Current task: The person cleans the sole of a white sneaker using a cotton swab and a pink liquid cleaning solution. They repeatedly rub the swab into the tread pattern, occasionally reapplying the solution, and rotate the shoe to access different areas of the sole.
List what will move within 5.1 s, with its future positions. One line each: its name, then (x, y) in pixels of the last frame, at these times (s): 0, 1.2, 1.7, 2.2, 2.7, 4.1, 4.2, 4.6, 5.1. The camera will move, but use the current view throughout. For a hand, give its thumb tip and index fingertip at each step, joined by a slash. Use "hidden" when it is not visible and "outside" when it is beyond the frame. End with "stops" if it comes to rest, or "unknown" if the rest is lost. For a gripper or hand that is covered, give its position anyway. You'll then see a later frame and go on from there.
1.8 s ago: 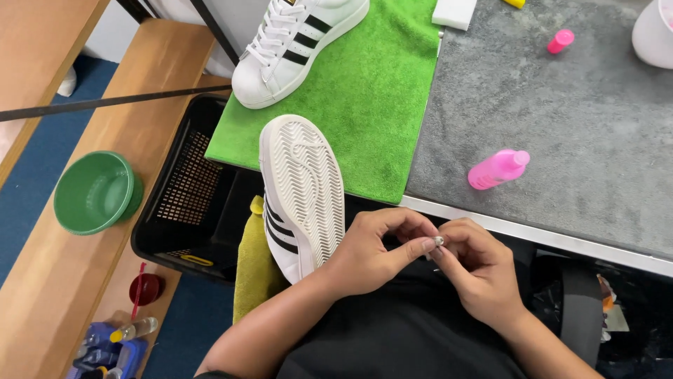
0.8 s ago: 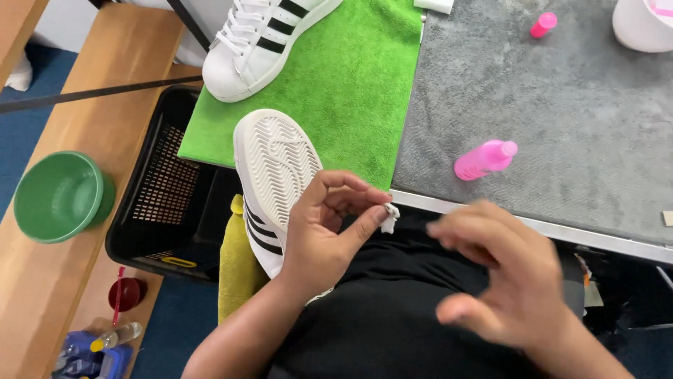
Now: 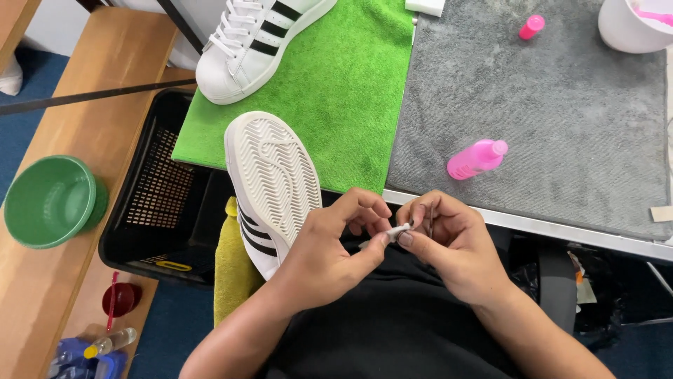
white sneaker with black stripes: (273, 194) (273, 194) (273, 194) (273, 194) (275, 203) (260, 203) stops
thin metal pick with white cotton swab: (396, 233) (394, 230) (388, 243) (406, 247) (340, 205) (287, 185) (287, 186) (279, 186) (289, 185)
left hand: (386, 238)/(386, 218) (393, 225)/(398, 218) (396, 228)/(403, 222) (261, 156)/(247, 122) (237, 136)/(253, 113) (225, 133)/(239, 113) stops
right hand: (401, 236)/(417, 228) (404, 229)/(387, 202) (406, 232)/(400, 216) (414, 229)/(404, 223) (323, 204)/(318, 199) (277, 186)/(284, 179) (273, 192)/(285, 180) (278, 183)/(270, 180) (287, 180)/(278, 180)

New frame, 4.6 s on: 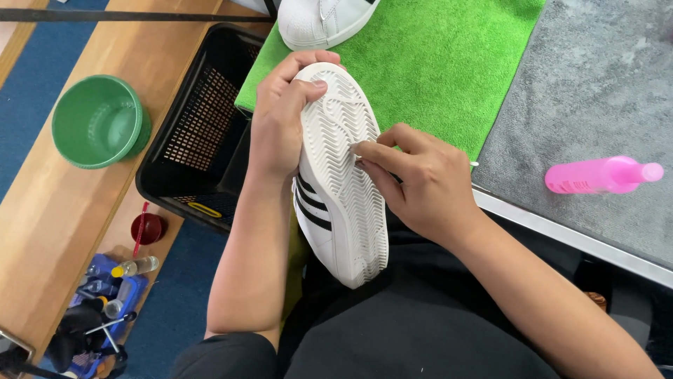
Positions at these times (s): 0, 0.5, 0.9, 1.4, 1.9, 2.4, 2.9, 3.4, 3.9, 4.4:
white sneaker with black stripes: (336, 175) (337, 175) (337, 175) (337, 175) (336, 177) (331, 181) (335, 184) (336, 184) (336, 182) (317, 189)
thin metal pick with white cotton swab: (364, 160) (377, 162) (367, 159) (380, 159) (383, 157) (360, 154) (361, 160) (366, 164) (356, 173) (443, 154)
left hand: (322, 87)/(338, 66) (321, 88)/(338, 66) (321, 87)/(338, 66) (321, 88)/(339, 66) (322, 87)/(337, 66) (326, 82)/(341, 66) (330, 87)/(344, 71) (322, 90)/(338, 72) (323, 91)/(339, 72) (285, 115)/(310, 83)
right hand: (364, 156)/(355, 151) (378, 156)/(365, 153) (378, 159)/(359, 156) (375, 158)/(375, 156) (370, 158)/(375, 142) (377, 163)/(377, 167) (378, 167)/(382, 172) (368, 160)/(372, 165) (376, 175)/(375, 182) (421, 153)/(420, 156)

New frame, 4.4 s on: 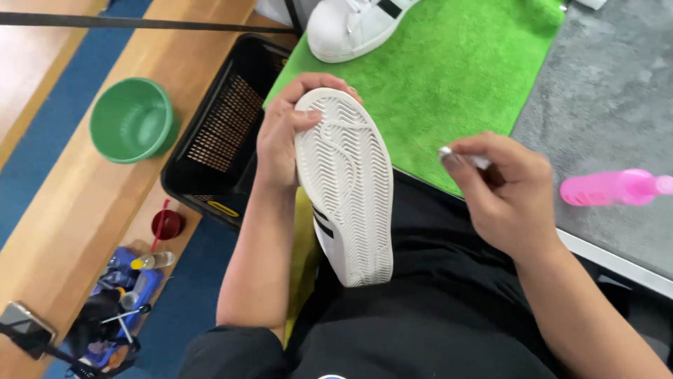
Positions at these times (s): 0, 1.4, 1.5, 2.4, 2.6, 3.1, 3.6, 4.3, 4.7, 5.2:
white sneaker with black stripes: (346, 185) (353, 174) (356, 174) (369, 169) (373, 172) (352, 189) (363, 178) (375, 181) (375, 182) (385, 184)
thin metal pick with white cotton swab: (463, 159) (383, 216) (379, 214) (382, 218) (378, 223) (388, 237) (370, 236) (392, 228) (380, 239) (392, 236)
left hand: (318, 118)/(341, 89) (330, 143)/(334, 98) (334, 144)/(338, 99) (355, 139)/(355, 96) (360, 143)/(361, 102) (321, 174)/(325, 121) (339, 172)/(338, 123) (364, 171)/(359, 121) (360, 164)/(358, 118) (373, 160)/(372, 111)
right hand: (442, 157)/(441, 160) (387, 217)/(386, 209) (386, 217)/(383, 208) (390, 216)/(385, 216) (391, 232)/(393, 233) (395, 233)/(391, 229) (384, 235)/(381, 239) (404, 235)/(407, 241) (396, 243)/(398, 246) (405, 243)/(406, 246)

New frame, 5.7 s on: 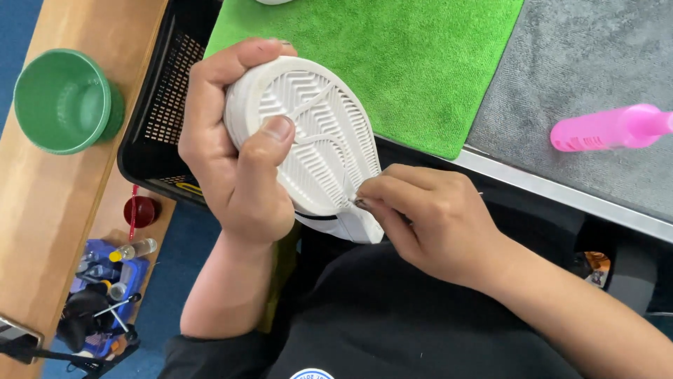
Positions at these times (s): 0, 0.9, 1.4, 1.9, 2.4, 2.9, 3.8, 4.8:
white sneaker with black stripes: (313, 145) (327, 156) (327, 153) (330, 151) (313, 149) (330, 160) (302, 162) (263, 194)
thin metal pick with white cotton swab: (361, 202) (381, 195) (360, 205) (375, 205) (364, 206) (361, 209) (387, 210) (498, 197)
left hand: (281, 125)/(272, 57) (303, 127)/(293, 61) (299, 126)/(288, 58) (305, 125)/(297, 58) (280, 117)/(273, 52) (311, 128)/(297, 64) (258, 132)/(255, 62) (127, 91)/(189, 38)
right hand: (367, 199)/(362, 197) (363, 197)/(364, 210) (365, 202)/(364, 202) (354, 207)/(365, 219) (370, 202)/(368, 203) (378, 210)/(387, 219) (387, 207)/(384, 208) (489, 198)/(474, 194)

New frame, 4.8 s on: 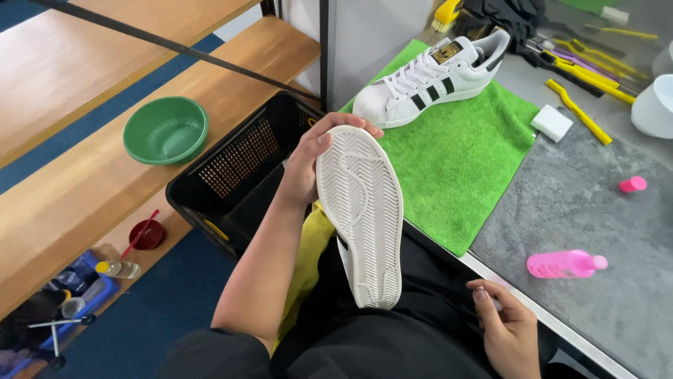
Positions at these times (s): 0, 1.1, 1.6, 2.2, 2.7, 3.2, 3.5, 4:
white sneaker with black stripes: (362, 213) (389, 234) (399, 238) (400, 229) (408, 229) (422, 228) (411, 225) (421, 225)
thin metal pick with white cotton swab: (486, 294) (398, 261) (402, 261) (409, 253) (415, 262) (416, 262) (421, 260) (411, 252)
left hand: (331, 137)/(362, 127) (386, 191)/(414, 177) (411, 199)/(428, 182) (411, 201)/(424, 180) (414, 205)/(427, 185) (432, 211)/(442, 187) (413, 197)/(428, 177) (424, 203)/(436, 181)
right hand: (479, 293)/(468, 288) (402, 270)/(403, 263) (411, 265)/(407, 263) (417, 259)/(413, 264) (422, 266)/(417, 265) (422, 266)/(417, 269) (422, 263)/(419, 264) (419, 260)/(421, 272)

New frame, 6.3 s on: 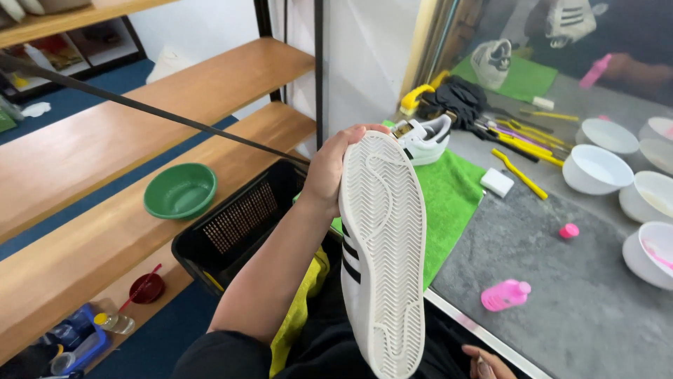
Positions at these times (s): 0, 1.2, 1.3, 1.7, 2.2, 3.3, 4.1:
white sneaker with black stripes: (383, 251) (402, 275) (403, 275) (404, 274) (392, 270) (405, 276) (414, 278)
thin metal pick with white cotton swab: (481, 360) (401, 289) (401, 288) (441, 296) (501, 322) (489, 329) (434, 290)
left hand: (363, 131)/(387, 133) (404, 179)/(428, 184) (406, 179)/(429, 185) (399, 178)/(424, 181) (369, 186)/(404, 187) (395, 183)/(425, 185) (427, 194)/(437, 191)
right hand: (480, 363)/(466, 348) (409, 291)/(409, 289) (412, 284)/(411, 289) (441, 295)/(442, 297) (508, 320)/(504, 316) (479, 324)/(486, 322) (451, 293)/(443, 300)

